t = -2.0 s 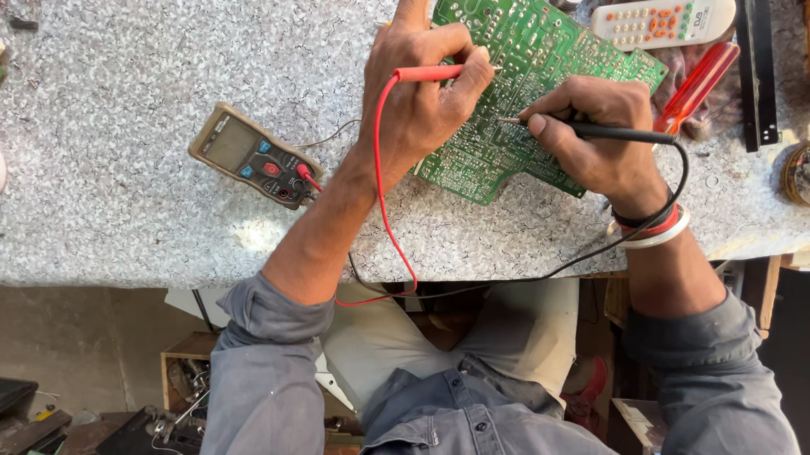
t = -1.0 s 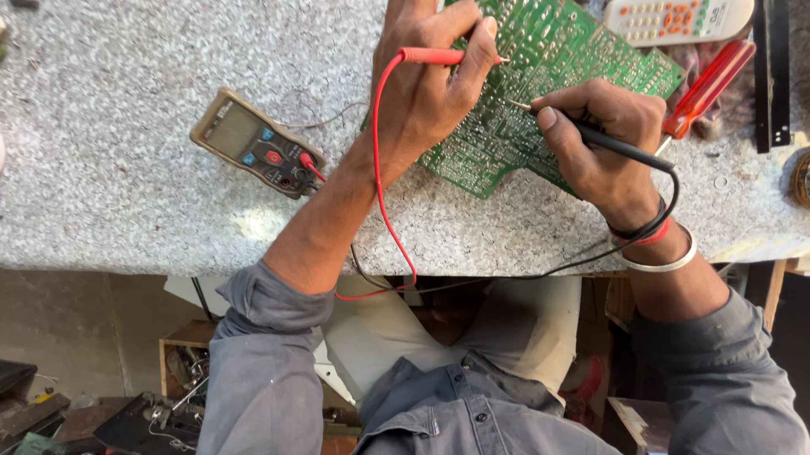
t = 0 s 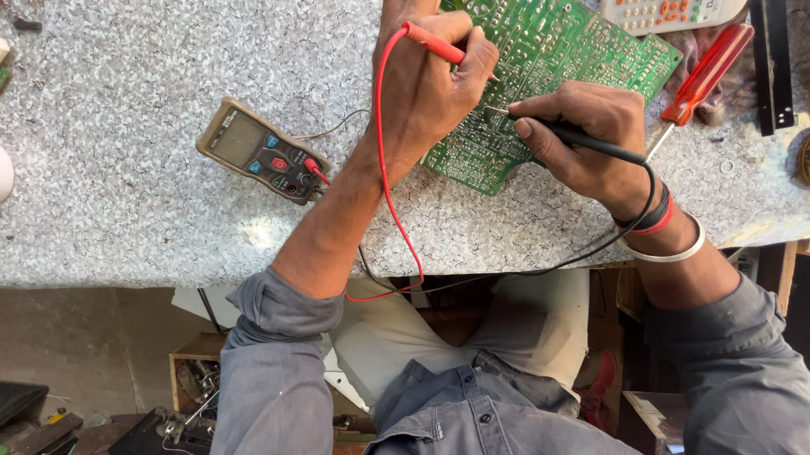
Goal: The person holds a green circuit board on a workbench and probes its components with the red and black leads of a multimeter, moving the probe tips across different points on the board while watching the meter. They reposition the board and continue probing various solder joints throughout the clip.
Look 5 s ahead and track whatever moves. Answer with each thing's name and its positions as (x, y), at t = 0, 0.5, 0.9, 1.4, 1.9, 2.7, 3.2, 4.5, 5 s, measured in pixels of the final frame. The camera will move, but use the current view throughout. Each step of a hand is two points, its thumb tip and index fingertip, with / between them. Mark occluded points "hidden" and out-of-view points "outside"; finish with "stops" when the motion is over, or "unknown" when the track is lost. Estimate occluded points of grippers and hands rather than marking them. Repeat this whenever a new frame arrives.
black multimeter probe: (572, 136) (570, 138) (571, 135) (568, 144) (563, 150) (563, 162) (557, 156) (606, 131) (583, 144)
right hand: (516, 122)/(520, 112) (514, 122)/(520, 108) (516, 119)/(521, 108) (512, 132)/(516, 119) (511, 141)/(511, 126) (514, 148)/(514, 139) (505, 145)/(505, 128) (555, 108)/(559, 115) (524, 134)/(529, 120)

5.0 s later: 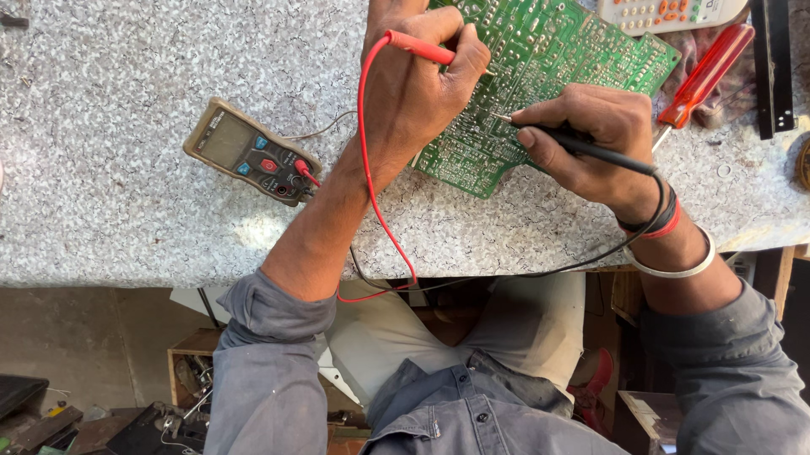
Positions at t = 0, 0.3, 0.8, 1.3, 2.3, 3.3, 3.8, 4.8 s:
black multimeter probe: (580, 145) (567, 149) (560, 147) (559, 147) (589, 145) (589, 139) (580, 139) (578, 142)
right hand: (520, 134)/(526, 120) (524, 144)/(522, 122) (520, 144)/(517, 124) (520, 144)/(516, 124) (550, 127)/(544, 119) (549, 123)/(545, 114) (539, 126)/(538, 116) (538, 129)/(534, 118)

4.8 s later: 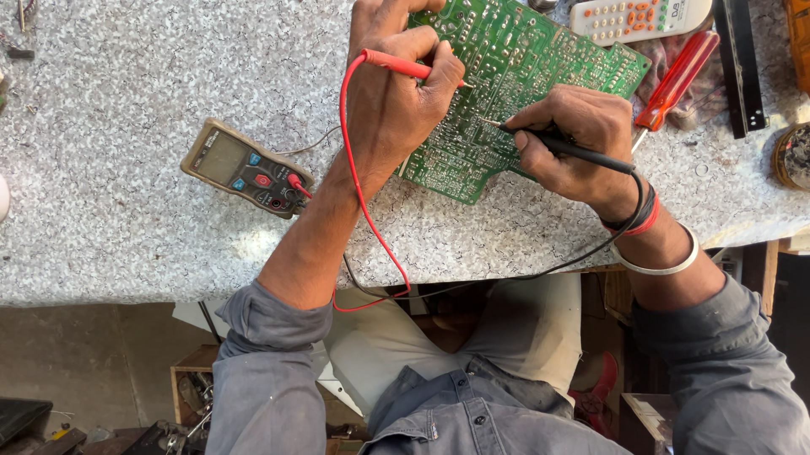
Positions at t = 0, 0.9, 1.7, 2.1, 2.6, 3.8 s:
black multimeter probe: (562, 147) (563, 153) (556, 155) (562, 151) (627, 114) (596, 127)
right hand: (523, 135)/(518, 125) (529, 143)/(519, 132) (516, 142)/(514, 133) (527, 136)/(519, 128) (588, 86)/(577, 89) (562, 102)/(551, 100)

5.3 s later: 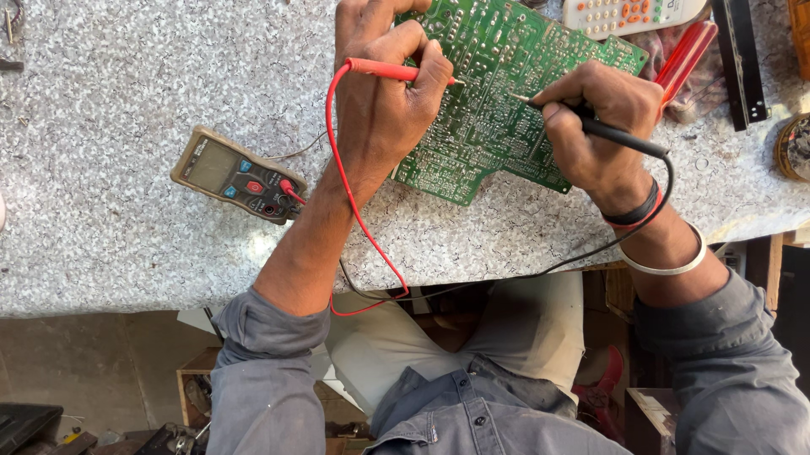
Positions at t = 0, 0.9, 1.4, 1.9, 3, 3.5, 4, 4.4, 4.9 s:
green circuit board: (496, 82) (496, 83) (495, 82) (495, 81) (448, 82) (479, 64) (480, 65) (478, 65) (482, 73)
red multimeter probe: (401, 72) (401, 73) (401, 71) (401, 71) (409, 74) (417, 75) (422, 75) (430, 77) (419, 72)
black multimeter probe: (592, 126) (607, 121) (599, 120) (594, 122) (560, 117) (591, 102) (581, 120) (582, 129) (608, 120)
left hand: (439, 52)/(423, 66) (441, 53)/(423, 68) (439, 53)/(423, 67) (442, 48)/(422, 67) (462, 37)/(426, 61) (465, 42)/(435, 65) (460, 45)/(434, 71) (465, 50)/(437, 73) (460, 41)/(432, 70)
right hand: (565, 102)/(554, 102) (578, 92)/(563, 91) (572, 86)/(559, 94) (567, 95)/(556, 98) (524, 88)/(556, 71) (554, 69)/(575, 77) (547, 82)/(573, 55) (588, 128)/(525, 66) (590, 67)/(581, 50)

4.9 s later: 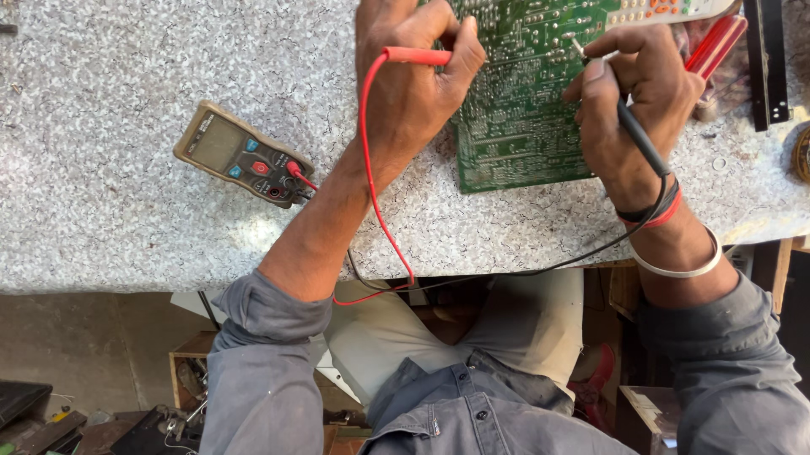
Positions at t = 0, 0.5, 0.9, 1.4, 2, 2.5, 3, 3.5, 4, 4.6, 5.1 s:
green circuit board: (499, 61) (496, 61) (495, 62) (499, 59) (505, 57) (528, 51) (522, 52) (530, 56) (529, 59) (529, 62) (528, 66)
red multimeter probe: (434, 57) (434, 58) (436, 63) (436, 60) (386, 32) (431, 54) (416, 49) (419, 49) stops
black multimeter probe: (625, 115) (592, 140) (592, 133) (574, 139) (610, 120) (598, 117) (586, 120) (598, 119) (600, 120) (581, 150) (574, 145)
left hand: (479, 26)/(447, 56) (475, 26)/(444, 55) (477, 33)/(448, 55) (485, 26)/(451, 52) outside/(428, 28) (498, 31)/(474, 44) (471, 35)/outside (469, 25)/outside (450, 6)/outside (453, 3)/outside (459, 8)/outside
right hand: (610, 59)/(602, 42) (544, 103)/(536, 85) (552, 98)/(551, 91) (534, 118)/(532, 113) (576, 94)/(561, 90) (560, 83)/(563, 76) (554, 90)/(554, 78) (568, 84)/(566, 79) (562, 84)/(564, 79) (538, 131)/(536, 118) (533, 126)/(529, 117)

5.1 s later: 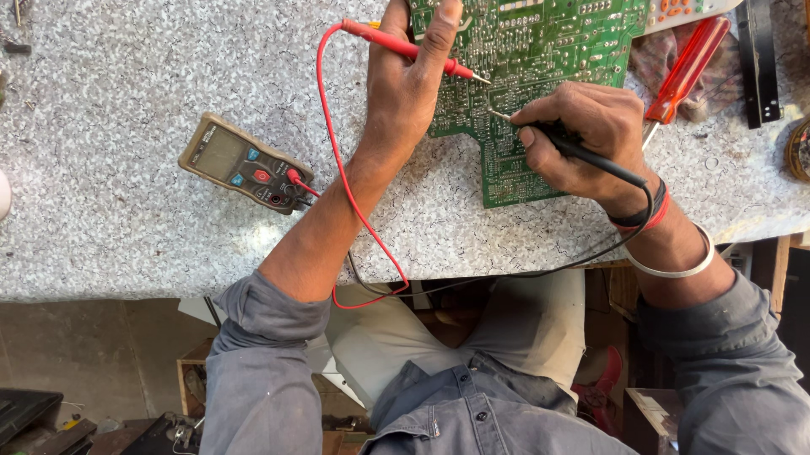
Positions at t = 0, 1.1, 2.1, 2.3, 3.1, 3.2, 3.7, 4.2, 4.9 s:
green circuit board: (521, 71) (523, 69) (520, 70) (517, 72) (508, 72) stops
red multimeter probe: (414, 52) (418, 59) (423, 71) (421, 73) (408, 67) stops
black multimeter probe: (570, 148) (559, 173) (603, 129) (612, 126) (627, 131) (637, 124) (616, 133) (613, 134) (621, 131)
left hand: (452, 18)/(452, 5) (440, 18)/outside (447, 57)/outside (444, 58)/outside (430, 55)/outside stops
right hand: (528, 130)/(525, 121) (518, 158)/(512, 154) (570, 98)/(565, 92) (573, 94)/(564, 95) (594, 89)/(572, 94) (609, 87)/(585, 94) (580, 103)/(563, 111) (578, 105)/(562, 112) (593, 95)/(572, 99)

